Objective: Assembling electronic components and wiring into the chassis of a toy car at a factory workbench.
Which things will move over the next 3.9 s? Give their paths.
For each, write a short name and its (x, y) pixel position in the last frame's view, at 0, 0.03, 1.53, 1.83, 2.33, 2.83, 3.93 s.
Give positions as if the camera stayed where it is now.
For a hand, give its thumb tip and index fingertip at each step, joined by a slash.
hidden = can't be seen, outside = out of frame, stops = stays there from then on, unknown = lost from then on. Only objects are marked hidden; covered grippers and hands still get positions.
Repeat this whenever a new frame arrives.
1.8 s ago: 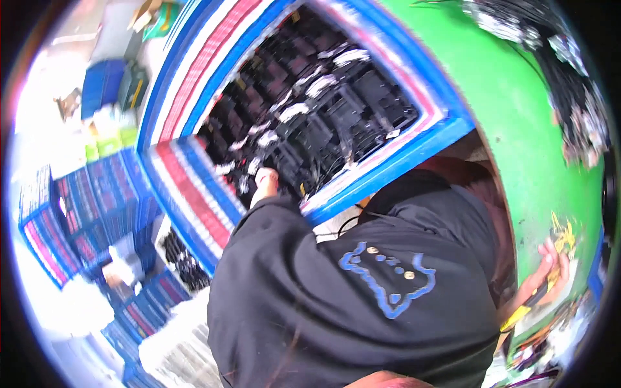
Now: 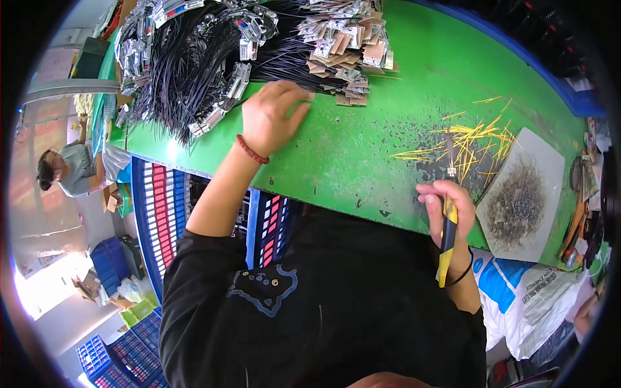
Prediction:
yellow and black soldering iron: (449, 215) (449, 216) (480, 236) (502, 261) (518, 266) (518, 266) (459, 243)
left hand: (306, 101)/(304, 93) (313, 105)/(312, 98) (416, 163)/(416, 160) (417, 160)/(420, 158) (405, 184)/(409, 181) (405, 184)/(409, 181) (409, 186)/(409, 188)
right hand: (429, 196)/(435, 184) (428, 195)/(434, 183) (466, 208)/(479, 196) (496, 244)/(505, 230) (518, 245)/(522, 239) (517, 248)/(521, 242) (445, 236)/(456, 224)

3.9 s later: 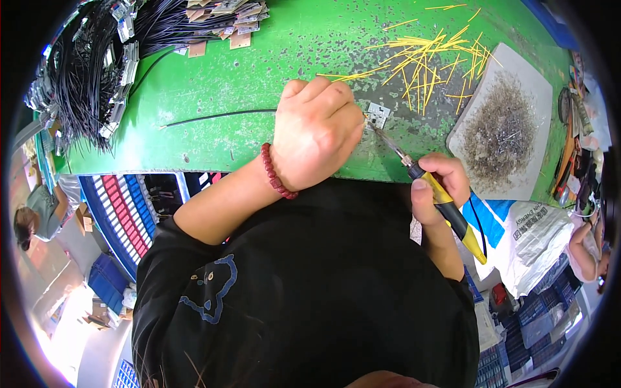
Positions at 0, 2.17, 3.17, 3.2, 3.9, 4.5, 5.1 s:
yellow and black soldering iron: (433, 189) (435, 193) (427, 162) (426, 161) (494, 182) hidden (500, 121)
small square circuit board with black cable: (376, 114) (379, 117) (354, 118) stops
silver metal strip with four black cables: hidden hidden (106, 118) (108, 116) (123, 256) hidden outside
left hand: (353, 122)/(352, 125) (355, 124)/(355, 123) (158, 90)/(151, 89) (152, 87)/(144, 86) (88, 237)/(81, 249) unknown
right hand: (412, 183)/(425, 164) (413, 188)/(426, 168) (404, 127)/(408, 106) (401, 127)/(405, 106) (484, 148)/(502, 117) unknown

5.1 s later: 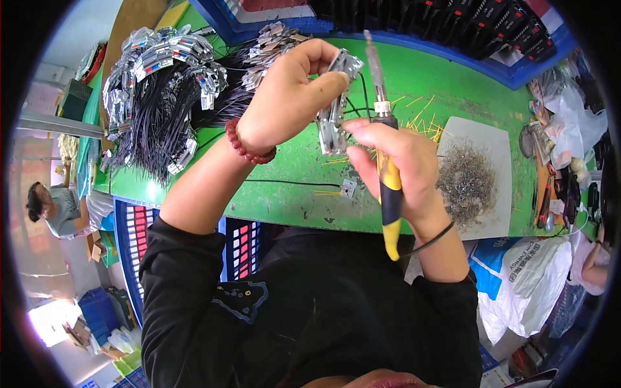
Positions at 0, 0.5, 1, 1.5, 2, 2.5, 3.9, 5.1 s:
yellow and black soldering iron: (387, 155) (402, 168) (389, 198) (388, 196) (393, 203) (396, 206) (408, 224) (481, 235)
silver metal strip with four black cables: (335, 104) (260, 116) (241, 152) (239, 155) (236, 150) (236, 151) (242, 149) (251, 148)
left hand: (342, 79)/(343, 74) (253, 99)/(251, 93) (240, 138)/(236, 125) (355, 190)/(354, 186) (348, 194)/(346, 191) (349, 189)/(347, 187) (333, 195)/(336, 192) (344, 188)/(347, 186)
right hand: (358, 149)/(362, 132) (386, 154)/(379, 145) (372, 183)/(370, 172) (366, 179)/(369, 163) (368, 193)/(379, 173) (370, 195)/(385, 177) (388, 208)/(398, 182) (468, 210)/(474, 211)

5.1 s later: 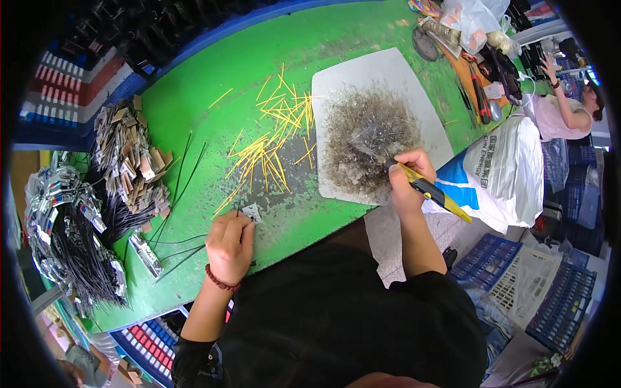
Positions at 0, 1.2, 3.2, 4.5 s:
yellow and black soldering iron: (419, 181) (342, 225) (339, 224) (312, 220)
right hand: (390, 164)/(397, 160) (317, 226)/(326, 212) (316, 228)/(322, 212) (277, 212)/(281, 194)

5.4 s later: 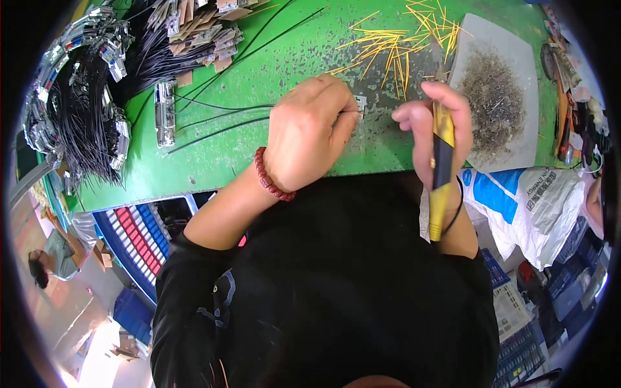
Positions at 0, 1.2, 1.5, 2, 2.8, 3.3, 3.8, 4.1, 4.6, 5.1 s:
yellow and black soldering iron: (441, 141) (447, 160) (444, 160) (438, 160) (443, 154) (442, 154) (450, 158) (448, 157) (442, 151) (409, 120)
silver metal strip with four black cables: (165, 113) (168, 112) (168, 112) (167, 112) (166, 113) (165, 113) (165, 112) (163, 117) (160, 118) (152, 120)
right hand: (409, 108)/(422, 81) (420, 151)/(433, 136) (421, 149)/(433, 137) (412, 151)/(425, 136) (413, 143)/(436, 127) (415, 142)/(435, 123) (431, 142)/(435, 114) (429, 138)/(433, 109) (410, 118)/(416, 92) (358, 100)/(373, 70)

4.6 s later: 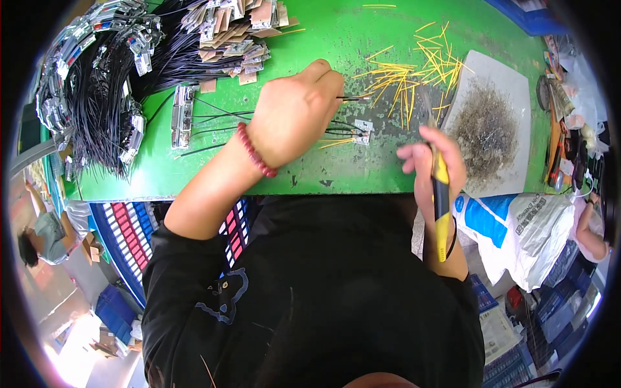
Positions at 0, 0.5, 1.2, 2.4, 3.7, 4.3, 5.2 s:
yellow and black soldering iron: (440, 177) (413, 148) (420, 154) (386, 147) (500, 202) (501, 192) (432, 194)
silver metal strip with four black cables: (182, 117) (180, 118) (183, 116) (186, 116) (200, 111) (198, 109) (195, 113)
left hand: (333, 100)/(330, 95) (346, 119)/(348, 114) (353, 131)/(348, 129) (348, 150)/(344, 145) (346, 138)/(350, 140) (347, 139)/(348, 138) (352, 138)/(352, 139)
right hand: (413, 145)/(420, 123) (370, 126)/(387, 102) (380, 138)/(400, 115) (370, 144)/(357, 128) (493, 179)/(502, 175) (494, 175)/(502, 170) (410, 188)/(421, 170)

